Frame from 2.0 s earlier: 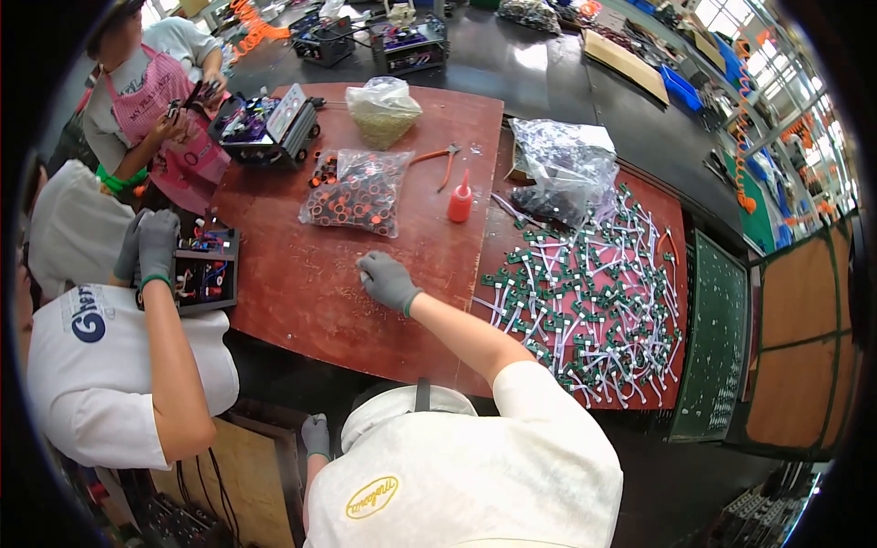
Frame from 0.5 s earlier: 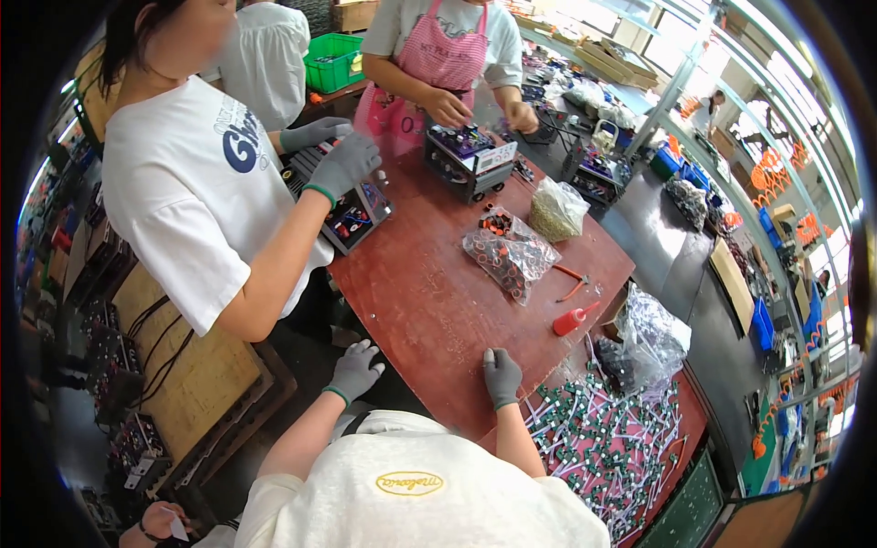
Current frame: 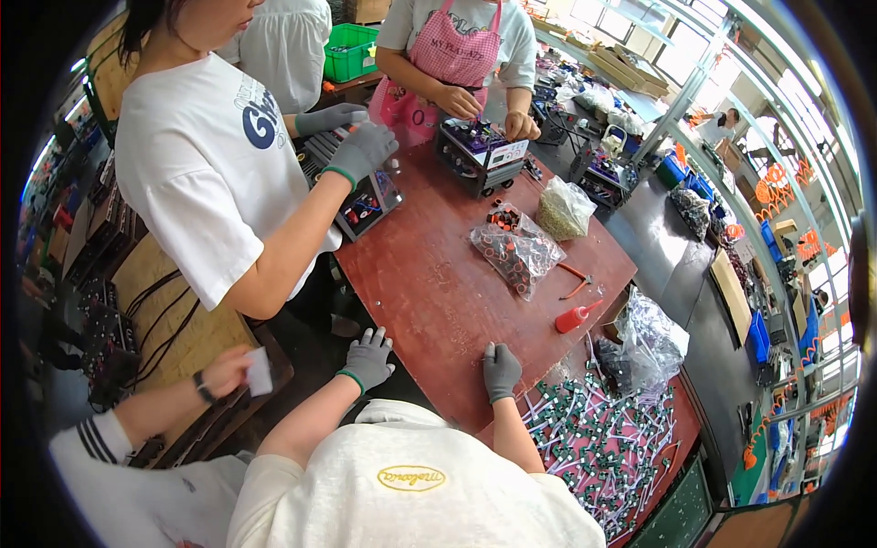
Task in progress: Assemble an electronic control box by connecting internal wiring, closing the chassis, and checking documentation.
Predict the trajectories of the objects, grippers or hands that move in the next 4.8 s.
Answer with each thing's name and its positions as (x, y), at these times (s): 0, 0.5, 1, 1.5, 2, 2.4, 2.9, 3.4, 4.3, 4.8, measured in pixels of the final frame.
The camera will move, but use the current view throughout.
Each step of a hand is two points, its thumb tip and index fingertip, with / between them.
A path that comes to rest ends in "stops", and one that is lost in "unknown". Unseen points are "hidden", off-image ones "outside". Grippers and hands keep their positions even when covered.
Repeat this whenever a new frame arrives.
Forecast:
folded white printed paper slip: (258, 371) (258, 371) (258, 371) (258, 371) (258, 371) (449, 354) (445, 349) (429, 368) (407, 353) (397, 351)
left hand: (391, 368)/(388, 340) (411, 396)/(411, 367) (410, 397)/(412, 365) (412, 395)/(412, 364) (411, 395)/(413, 365) (412, 394)/(413, 364) (411, 394)/(413, 364) (411, 339)/(418, 362) (379, 337)/(381, 343) (366, 329)/(372, 339)
right hand: (491, 345)/(495, 355) (490, 343)/(494, 355) (489, 345)/(494, 356) (470, 369)/(483, 352) (457, 376)/(472, 357) (460, 371)/(468, 358) (471, 359)/(452, 369) (443, 385)/(452, 373) (439, 352)/(428, 356) (437, 347)/(426, 357)

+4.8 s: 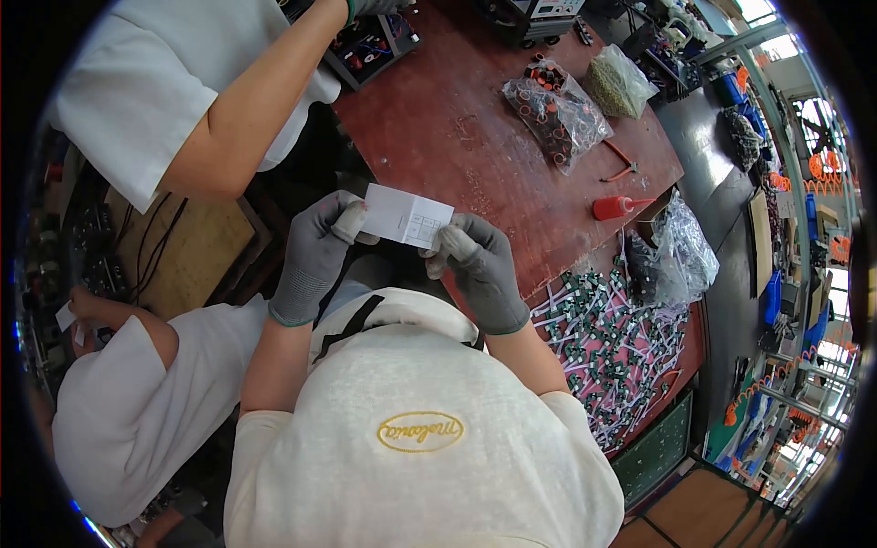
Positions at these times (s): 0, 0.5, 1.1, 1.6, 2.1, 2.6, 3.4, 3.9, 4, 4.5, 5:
folded white printed paper slip: (406, 218) (396, 215) (360, 191) (349, 216) (345, 214) (343, 219) (356, 227) (373, 222) (379, 224) (423, 224) (421, 215)
left hand: (361, 202)/(370, 213) (369, 233)/(368, 237) (354, 234)/(359, 227) (334, 231)/(343, 234) (329, 233)/(339, 232) (325, 237)/(338, 237) (333, 233)/(320, 195) (362, 233)/(362, 210) (369, 233)/(369, 207) (411, 231)/(414, 200) (414, 223)/(412, 194)
right hand: (456, 228)/(440, 239) (445, 193)/(428, 194) (382, 209)/(375, 207) (370, 221)/(367, 214) (372, 211)/(363, 210) (365, 224)/(360, 213) (389, 233)/(387, 218) (394, 237)/(387, 220) (401, 238)/(392, 221) (441, 230)/(444, 225) (440, 233)/(440, 212)

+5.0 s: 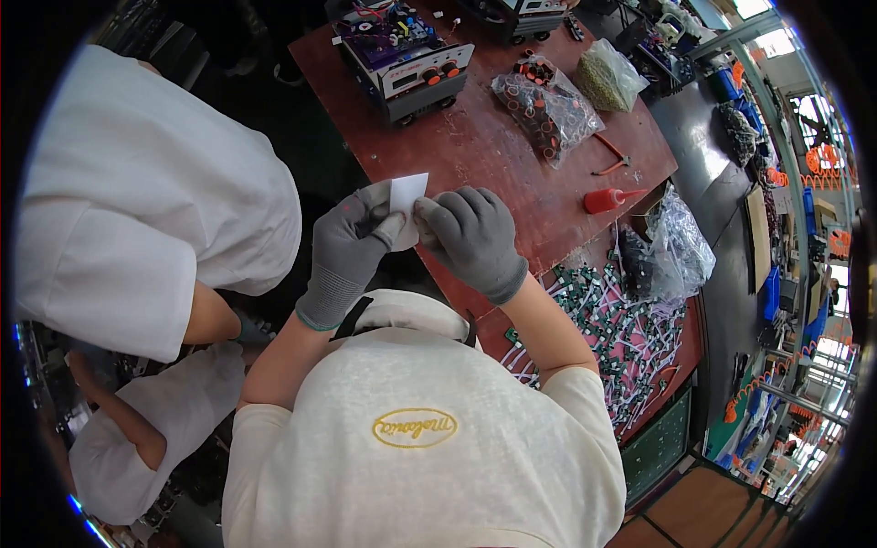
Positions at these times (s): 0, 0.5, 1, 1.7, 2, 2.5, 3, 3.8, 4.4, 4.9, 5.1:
left hand: (398, 216)/(397, 187) (404, 215)/(403, 183) (410, 208)/(409, 177) (396, 204)/(388, 177) (401, 221)/(398, 203) (388, 229)/(390, 214) (378, 216)/(374, 207) (373, 228)/(370, 217) (379, 227)/(373, 212) (388, 217)/(379, 202) (388, 210)/(377, 204)
right hand: (425, 225)/(423, 204) (430, 214)/(435, 206) (436, 205)/(434, 203) (431, 213)/(424, 207) (425, 215)/(420, 209) (415, 234)/(414, 222) (421, 221)/(418, 224) (401, 226)/(399, 223) (402, 224)/(400, 221) (411, 214)/(407, 213) (414, 212)/(407, 217)

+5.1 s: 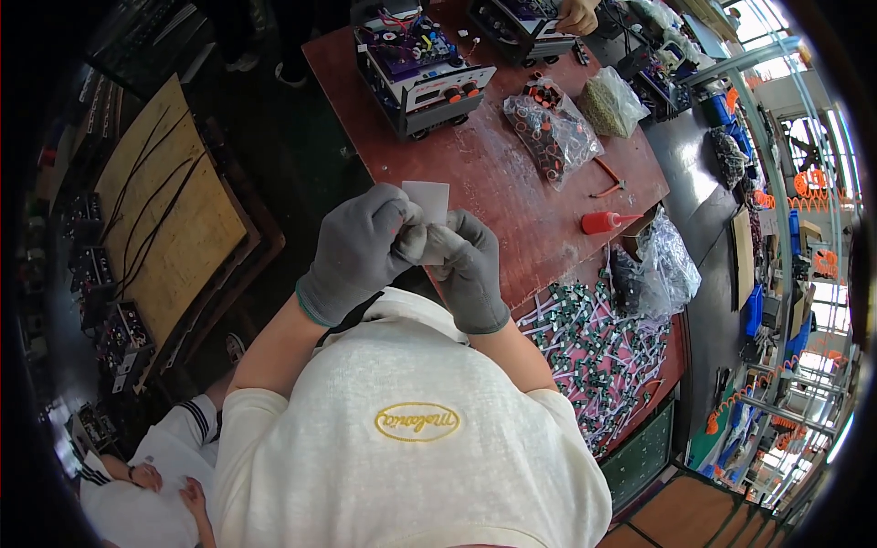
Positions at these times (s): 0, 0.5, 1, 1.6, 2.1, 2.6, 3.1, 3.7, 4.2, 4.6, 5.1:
folded white printed paper slip: (428, 215) (410, 223) (404, 221) (390, 228) (393, 223) (381, 227) (378, 217) (350, 238) (362, 234) (350, 248) (359, 255)
left hand: (415, 225)/(407, 218) (399, 227)/(393, 223) (379, 219)/(388, 209) (387, 237)/(387, 221) (378, 242)/(362, 236) (381, 243)/(370, 233) (365, 242)/(365, 237) (349, 249)/(343, 241) (349, 258)/(349, 249) (350, 265)/(347, 257) (346, 263)/(341, 237)
right hand: (439, 228)/(430, 232) (424, 229)/(417, 238) (421, 230)/(414, 234) (402, 243)/(404, 230) (403, 243)/(413, 229) (397, 252)/(399, 234) (385, 249)/(386, 238) (368, 257)/(365, 248) (373, 262)/(367, 249) (370, 271)/(371, 265) (376, 271)/(370, 261)

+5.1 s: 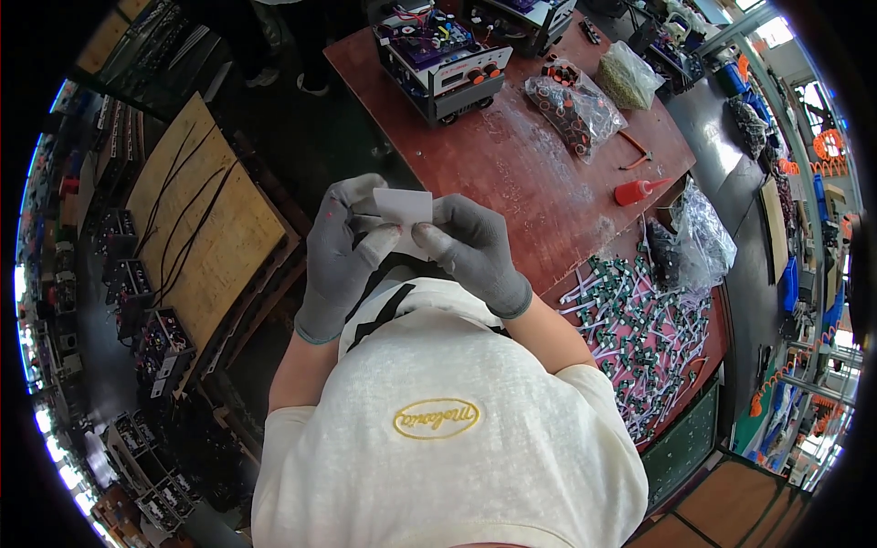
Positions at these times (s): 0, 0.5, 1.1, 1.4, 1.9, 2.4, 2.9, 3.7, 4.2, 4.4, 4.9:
folded white printed paper slip: (404, 216) (405, 216) (447, 256) (437, 252) (449, 263) (458, 246) (459, 241) (447, 218) (450, 203) (445, 202) (451, 217)
left hand: (392, 224)/(386, 200) (410, 229)/(406, 211) (434, 252)/(432, 237) (430, 254)/(423, 235) (432, 261)/(443, 239) (438, 241)/(449, 227) (445, 236)/(449, 227) (426, 209)/(434, 215) (409, 204)/(427, 201) (398, 199)/(417, 197) (398, 238)/(420, 210)
right hand: (422, 229)/(414, 224) (428, 227)/(427, 208) (444, 250)/(457, 227) (470, 251)/(468, 222) (465, 244)/(462, 231) (468, 228)/(464, 228) (483, 212)/(479, 205) (473, 240)/(468, 228) (506, 209)/(485, 212) stops

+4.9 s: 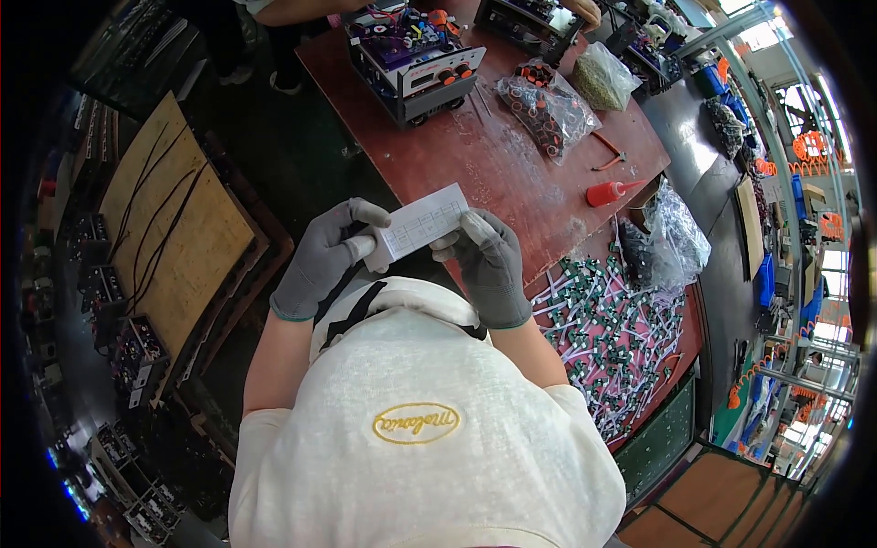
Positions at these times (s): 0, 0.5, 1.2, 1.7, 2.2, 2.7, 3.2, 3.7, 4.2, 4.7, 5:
folded white printed paper slip: (417, 225) (435, 216) (440, 214) (439, 203) (435, 201) (437, 197) (438, 194) (421, 182) (371, 195) (366, 207) (377, 207)
left hand: (363, 246)/(385, 218) (370, 264)/(362, 255) (365, 267)/(372, 258) (357, 271)/(357, 266) (347, 279)/(346, 273) (352, 277)/(346, 280) (364, 289)/(363, 291) (387, 302)/(391, 296) (377, 257)/(386, 252) (340, 254)/(337, 182) (327, 243)/(320, 176)
right hand: (474, 219)/(449, 219) (512, 186)/(490, 184) (515, 171)/(494, 172) (528, 159)/(509, 161) (527, 141)/(515, 143) (527, 136)/(511, 133) (514, 121)/(501, 123) (468, 82)/(449, 85) (400, 237)/(390, 186) (404, 235)/(403, 230) (427, 233)/(431, 227)

